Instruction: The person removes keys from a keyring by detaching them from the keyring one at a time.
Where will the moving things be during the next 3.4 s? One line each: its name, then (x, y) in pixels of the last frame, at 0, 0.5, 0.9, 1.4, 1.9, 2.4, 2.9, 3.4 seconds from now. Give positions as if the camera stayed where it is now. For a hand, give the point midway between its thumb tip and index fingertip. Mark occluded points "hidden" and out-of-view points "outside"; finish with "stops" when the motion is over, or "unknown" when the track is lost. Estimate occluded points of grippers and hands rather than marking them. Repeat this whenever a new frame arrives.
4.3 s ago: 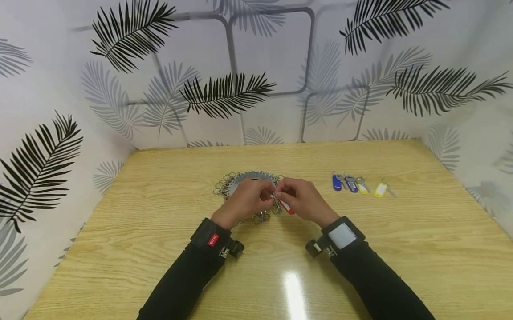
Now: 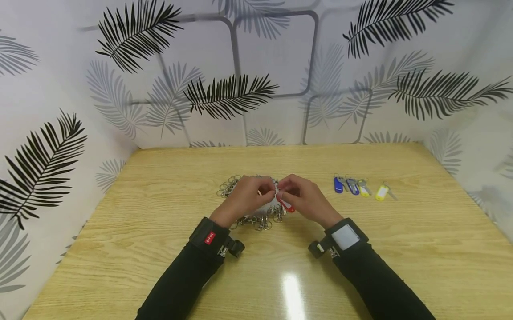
key with red tag: (285, 203) (283, 191) (284, 186) (278, 187) (284, 193) (321, 193) (319, 188) (321, 184)
left hand: (275, 192) (275, 184) (273, 182) (275, 187) (275, 187) (276, 189) (276, 188) (262, 206)
right hand: (278, 188) (276, 190) (279, 186) (278, 190) (285, 186) (320, 187) (321, 182) (287, 195)

